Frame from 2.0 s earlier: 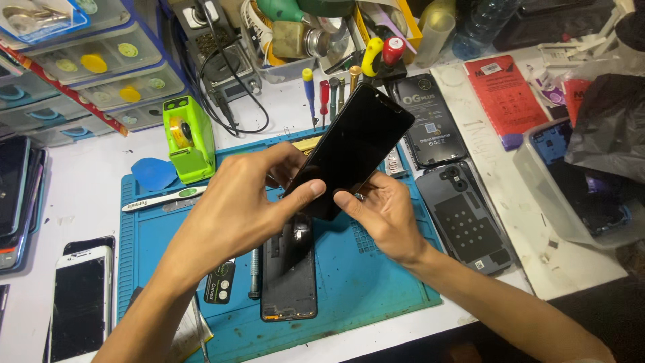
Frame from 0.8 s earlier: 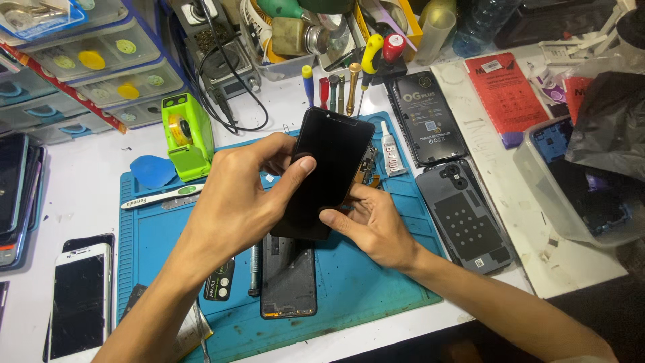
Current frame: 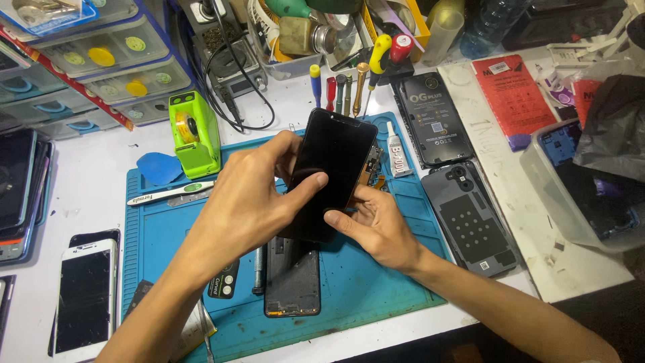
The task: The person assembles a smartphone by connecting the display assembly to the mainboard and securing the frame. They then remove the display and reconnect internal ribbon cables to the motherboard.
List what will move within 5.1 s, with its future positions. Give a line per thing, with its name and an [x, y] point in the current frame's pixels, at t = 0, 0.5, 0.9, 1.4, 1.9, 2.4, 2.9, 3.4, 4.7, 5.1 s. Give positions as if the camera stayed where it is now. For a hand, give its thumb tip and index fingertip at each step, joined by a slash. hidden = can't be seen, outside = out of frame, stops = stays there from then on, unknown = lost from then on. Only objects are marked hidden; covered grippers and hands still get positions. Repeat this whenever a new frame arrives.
black phone display assembly with metal frame: [328, 175] [326, 180] [322, 184] [320, 188] [316, 198] [315, 199] [315, 199] [315, 198] [315, 197] [308, 205]
left hand: [323, 181]/[292, 183] [320, 168]/[285, 186] [314, 178]/[288, 185] [304, 185]/[285, 184] [304, 191]/[291, 184] [304, 190]/[289, 184] [307, 189]/[291, 185] [307, 190]/[294, 183] [319, 162]/[292, 179] [321, 205]/[302, 153]
right hand: [329, 221]/[317, 194] [328, 225]/[319, 205] [326, 229]/[317, 205] [325, 233]/[317, 212] [322, 242]/[314, 221] [320, 243]/[311, 218] [320, 242]/[312, 219] [321, 240]/[313, 219] [322, 239]/[316, 222] [319, 246]/[310, 229]

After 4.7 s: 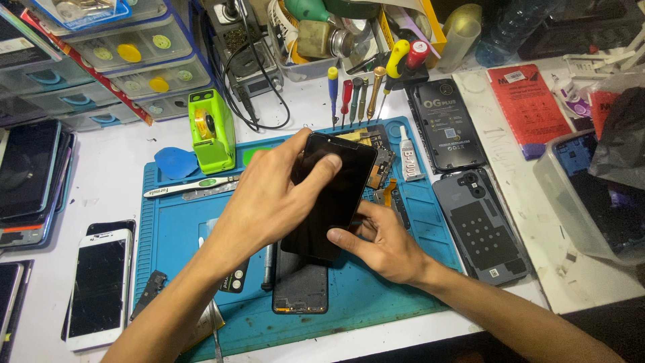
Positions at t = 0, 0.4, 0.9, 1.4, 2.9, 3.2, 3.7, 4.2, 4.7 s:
black phone display assembly with metal frame: [329, 197] [322, 204] [325, 199] [326, 198] [331, 196] [327, 199] [327, 199] [337, 186] [340, 186]
left hand: [335, 162]/[308, 177] [335, 204]/[318, 153] [337, 189]/[311, 174] [337, 163]/[320, 179] [341, 177]/[328, 169] [345, 189]/[327, 174] [340, 169]/[329, 164] [316, 167]/[322, 113] [325, 164]/[326, 102]
right hand: [333, 238]/[328, 221] [331, 245]/[322, 228] [333, 240]/[334, 233] [333, 240]/[328, 230] [337, 240]/[329, 216] [332, 242]/[323, 225] [329, 242]/[318, 219] [342, 227]/[327, 206] [348, 223]/[331, 201]

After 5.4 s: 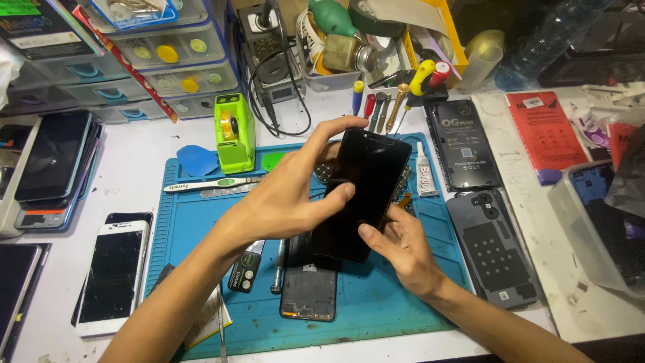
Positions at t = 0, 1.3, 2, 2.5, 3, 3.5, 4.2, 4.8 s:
left hand: [351, 190]/[367, 130] [357, 202]/[367, 140] [355, 187]/[365, 137] [358, 182]/[364, 138] [357, 186]/[370, 130] [358, 191]/[369, 131] [355, 185]/[365, 134] [354, 197]/[362, 140]
right hand: [364, 233]/[350, 210] [360, 237]/[345, 217] [360, 237]/[347, 223] [363, 237]/[348, 222] [365, 230]/[350, 210] [359, 233]/[346, 223] [358, 232]/[348, 224] [360, 232]/[345, 219]

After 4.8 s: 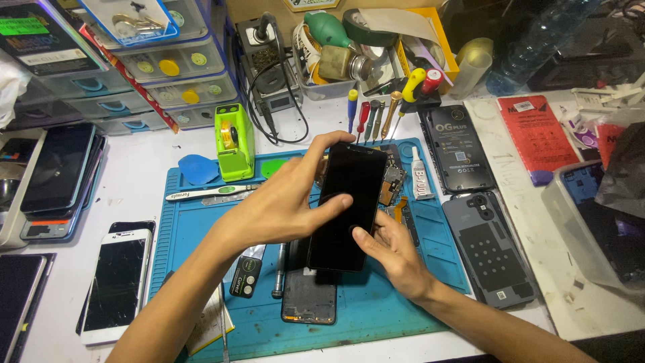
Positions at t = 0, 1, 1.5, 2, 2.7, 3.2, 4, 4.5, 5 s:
black phone display assembly with metal frame: [347, 207] [369, 233] [341, 252] [354, 269] [365, 275] stops
small motherboard with copper shielding: [391, 186] [391, 186] [391, 186] [391, 186] [391, 186] [391, 186] [394, 190] [388, 190] [373, 201]
left hand: [348, 202]/[354, 147] [341, 176]/[351, 178] [346, 188]/[353, 206] [362, 210]/[367, 224] [373, 228]/[378, 227] [362, 224]/[372, 225] [361, 216]/[371, 220] [361, 200]/[363, 189] [358, 202]/[352, 205]
right hand: [356, 236]/[342, 224] [370, 250]/[329, 282] [372, 220]/[342, 208] [431, 182]/[412, 196] [427, 173]/[403, 184] [399, 179]/[395, 191] [385, 206]/[395, 163] [388, 195]/[384, 175] [375, 207]/[383, 190]

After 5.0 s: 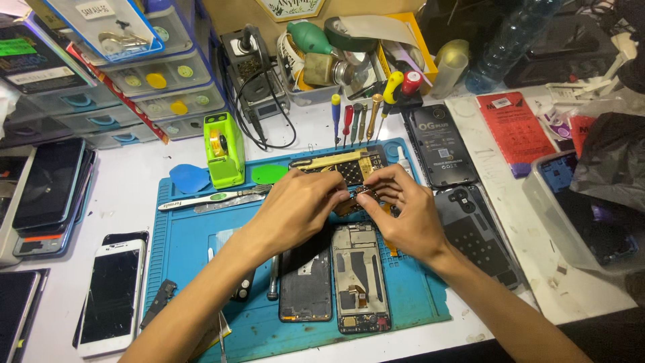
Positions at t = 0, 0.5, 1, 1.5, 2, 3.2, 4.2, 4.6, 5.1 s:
small motherboard with copper shielding: [356, 198] [355, 197] [350, 211] [349, 226] [352, 228] [355, 235] [352, 220] [355, 230] [355, 232]
left hand: [344, 200]/[339, 203] [345, 200]/[342, 199] [334, 206]/[338, 202] [332, 224]/[342, 221] [328, 226]/[341, 220] [338, 231]/[341, 221] [329, 224]/[339, 211] [330, 226]/[343, 217] [330, 230]/[343, 220]
right hand: [361, 203]/[368, 187] [365, 200]/[371, 185] [364, 210]/[361, 191] [367, 233]/[358, 213] [368, 231]/[361, 219] [358, 227]/[345, 209] [373, 216]/[360, 202] [375, 224]/[373, 223] [372, 224]/[374, 227]

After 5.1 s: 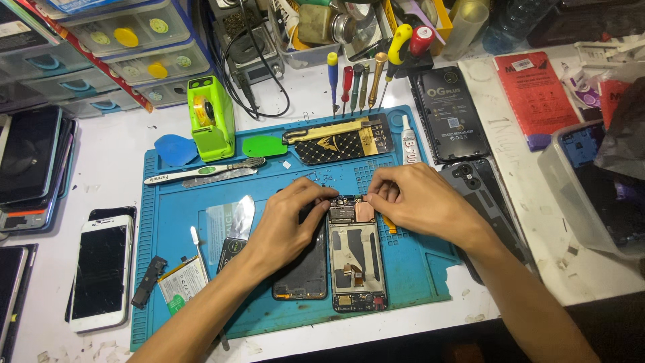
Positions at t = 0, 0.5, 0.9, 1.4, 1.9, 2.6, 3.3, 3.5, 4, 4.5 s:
small motherboard with copper shielding: [352, 210] [352, 211] [352, 210] [351, 211] [351, 211] [347, 191] [347, 204] [348, 203] [351, 210] [351, 210]
left hand: [325, 207]/[338, 198] [329, 211]/[339, 199] [338, 228]/[339, 201] [337, 229]/[339, 201] [339, 230]/[338, 204] [335, 209]/[339, 192] [325, 196]/[331, 190] [330, 203]/[333, 192] [338, 227]/[339, 200] [338, 229]/[337, 203]
right hand: [370, 202]/[372, 205] [373, 205]/[371, 202] [367, 229]/[366, 195] [371, 233]/[365, 195] [368, 233]/[364, 195] [361, 204]/[363, 182] [364, 222]/[351, 180] [367, 226]/[357, 193] [368, 231]/[366, 203] [367, 230]/[364, 198]

